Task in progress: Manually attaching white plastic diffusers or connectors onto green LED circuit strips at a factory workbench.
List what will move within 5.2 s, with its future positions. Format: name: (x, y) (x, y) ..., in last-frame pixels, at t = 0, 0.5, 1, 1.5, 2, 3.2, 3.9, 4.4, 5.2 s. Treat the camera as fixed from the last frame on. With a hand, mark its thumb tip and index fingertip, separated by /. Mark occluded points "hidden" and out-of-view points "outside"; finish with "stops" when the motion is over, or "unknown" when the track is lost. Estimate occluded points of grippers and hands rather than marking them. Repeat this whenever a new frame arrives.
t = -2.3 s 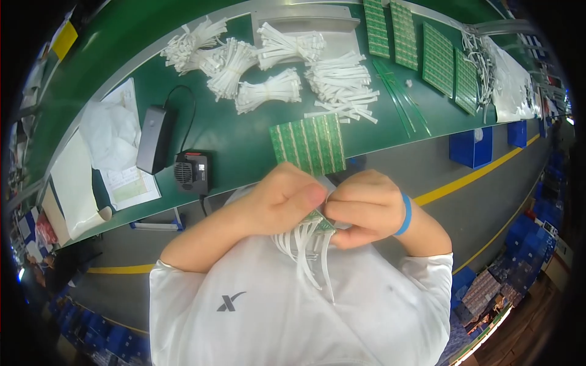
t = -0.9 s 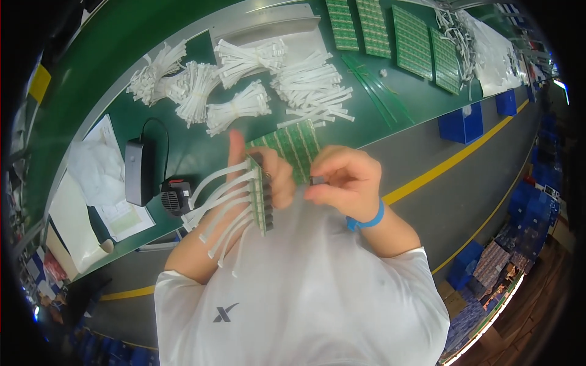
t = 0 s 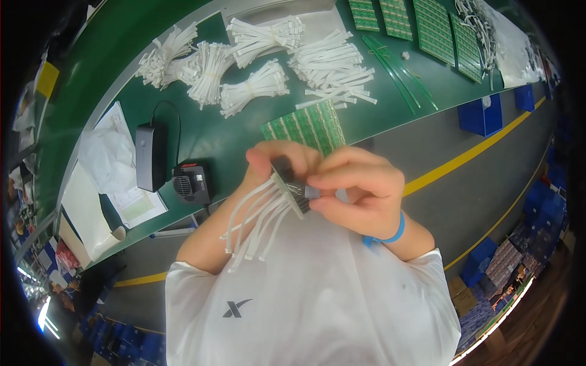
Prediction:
green circuit strip with white cables: (287, 192) (289, 191) (292, 196) (294, 196) (292, 192) (294, 188) (292, 191) (294, 185) (291, 155)
small gray connector: (311, 192) (319, 190) (322, 188) (324, 194) (320, 187) (317, 179) (313, 183) (309, 175) hidden
left hand: (238, 156)/(298, 184) (240, 167)/(301, 181) (257, 162)/(306, 185) (262, 167)/(306, 185) (270, 162)/(302, 182) (263, 157)/(297, 178) (270, 156)/(300, 181) (271, 144)/(303, 175) (269, 120)/(286, 143)
right hand: (317, 204)/(312, 184) (316, 198)/(321, 181) (321, 194)/(325, 179) (322, 196)/(323, 183) (321, 193)/(318, 177) (319, 189)/(316, 171) (317, 195)/(314, 177) (315, 183)/(310, 167) (303, 159)/(297, 125)

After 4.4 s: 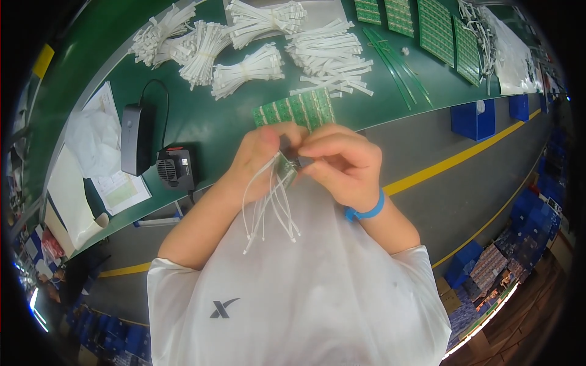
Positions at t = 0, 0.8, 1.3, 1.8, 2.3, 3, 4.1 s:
green circuit strip with white cables: (285, 171) (283, 141) (281, 137) (281, 128) (285, 135) (293, 123) (303, 122)
left hand: (263, 126)/(294, 162) (262, 102)/(277, 128) (268, 87)/(283, 104) (273, 73)/(282, 84) (279, 106)/(281, 100) (282, 88)/(283, 85) (296, 84)/(296, 93)
right hand: (306, 170)/(303, 153) (295, 145)/(291, 109) (286, 116)/(291, 101) (282, 94)/(284, 97) (286, 113)/(293, 101) (288, 83)/(287, 76) (309, 69)/(303, 67)

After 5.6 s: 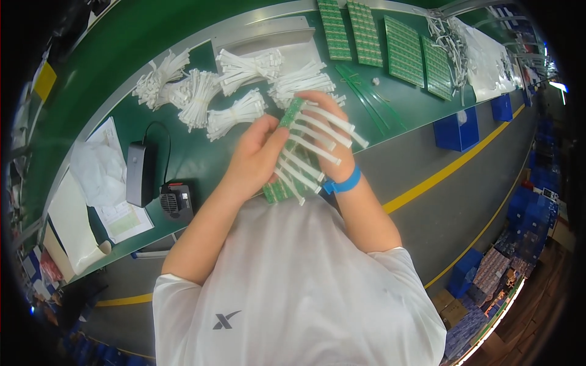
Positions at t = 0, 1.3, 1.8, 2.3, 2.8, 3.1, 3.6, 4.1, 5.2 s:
green circuit strip with white cables: (286, 145) (293, 155) (291, 161) (241, 162) (230, 169) (218, 167) stops
short green circuit piece with white cables: hidden hidden hidden (321, 119) (292, 134) (284, 145) (287, 145) (286, 141) (283, 155)
left hand: (284, 131)/(288, 136) (291, 156)/(294, 157) (290, 141)/(297, 151) (236, 143)/(232, 133) (219, 155)/(218, 144) (275, 136)/(282, 136) (277, 134)/(282, 138) (278, 130)/(278, 136) (272, 123)/(289, 140)
right hand: (304, 114)/(298, 102) (319, 114)/(296, 128) (315, 115)/(306, 116) (332, 107)/(311, 116) (303, 129)/(303, 125) (292, 135)/(282, 132) (294, 124)/(288, 123) (288, 119)/(281, 116) (292, 129)/(284, 116)

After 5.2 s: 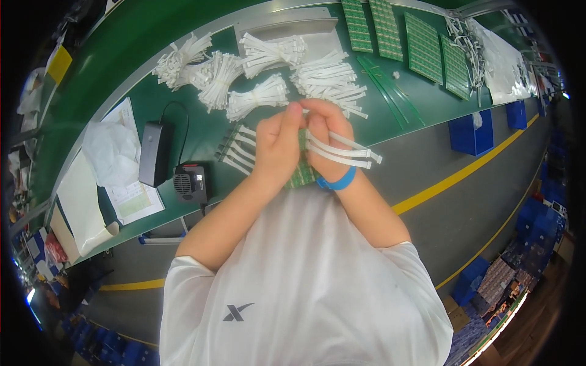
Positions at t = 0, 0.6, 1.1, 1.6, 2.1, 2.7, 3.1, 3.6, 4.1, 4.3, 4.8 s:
short green circuit piece with white cables: (304, 139) (313, 133) (317, 124) (318, 123) (316, 123) (325, 142) (332, 188) (337, 215) (332, 202) (327, 188) (319, 163)
single white cable with small circuit piece: hidden hidden hidden hidden hidden hidden hidden hidden (394, 203) (383, 176) (356, 161)
left hand: (294, 107)/(310, 126) (305, 118)/(307, 117) (306, 115)/(303, 109) (309, 114)/(305, 109) (308, 113)/(307, 110) (319, 134)/(317, 131) (327, 204)/(314, 189) (332, 226)/(321, 208) (330, 216)/(339, 199) (324, 200)/(335, 190) (316, 171)/(303, 178)
right hand: (314, 114)/(306, 100) (319, 109)/(311, 100) (327, 103)/(315, 99) (328, 106)/(318, 100) (328, 105)/(318, 97) (337, 120)/(330, 109) (330, 173)/(335, 173) (331, 200)/(340, 202) (352, 189)/(342, 180) (342, 166)/(325, 162) (334, 141)/(326, 132)

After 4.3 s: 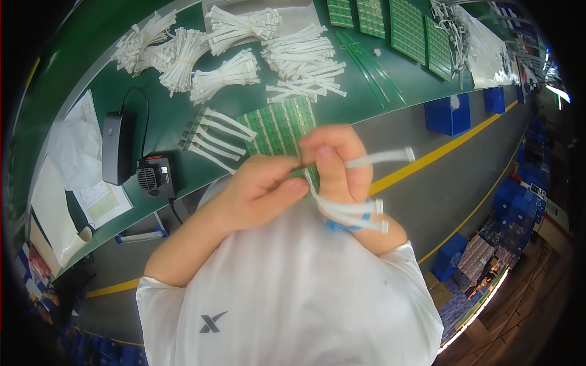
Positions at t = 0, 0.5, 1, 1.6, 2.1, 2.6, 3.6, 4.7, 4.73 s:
short green circuit piece with white cables: (308, 174) (295, 145) (208, 116) (212, 108) stops
single white cable with small circuit piece: (371, 159) (337, 142) (342, 104) (281, 102) (264, 89) (247, 100) (213, 72) (258, 100) (259, 101)
left hand: (303, 187)/(315, 175) (293, 154)/(278, 163) (217, 122)/(205, 119) (263, 159)/(268, 140) (255, 144)/(261, 133) (256, 140)/(255, 128) (215, 107)/(218, 94) (247, 124)/(249, 132) (250, 125)/(251, 133)
right hand: (324, 148)/(304, 145) (313, 120)/(302, 110) (325, 103)/(312, 111) (277, 114)/(265, 131) (266, 107)/(259, 134) (262, 125)/(262, 109) (223, 111)/(231, 97) (258, 146)/(269, 137) (260, 147)/(270, 137)

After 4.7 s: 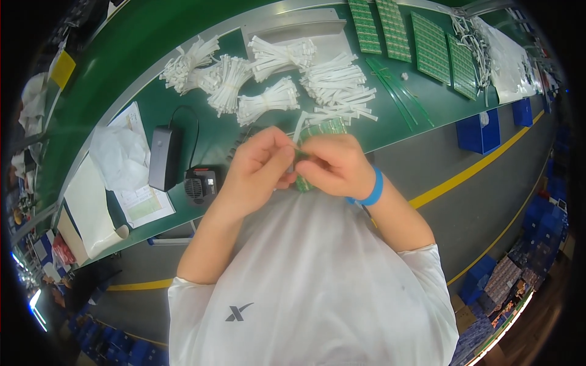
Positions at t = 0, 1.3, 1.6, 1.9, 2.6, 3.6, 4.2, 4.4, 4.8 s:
single white cable with small circuit piece: (299, 128) (306, 120) (301, 122) (300, 133) (300, 120) (294, 167) (307, 195) (316, 192) (345, 139)
left hand: (290, 149)/(291, 156) (299, 157)/(293, 136) (299, 160)/(296, 125) (294, 173)/(296, 132) (292, 151)/(307, 129) (300, 178)/(289, 164) (306, 204)/(299, 196) (310, 205)/(302, 199) (274, 182)/(272, 181)
right hand: (299, 168)/(308, 160) (313, 170)/(314, 147) (311, 177)/(311, 153) (309, 184)/(318, 164) (306, 177)/(313, 154) (315, 172)/(308, 163) (322, 195)/(327, 195) (325, 194)/(328, 195) (353, 137)/(352, 137)

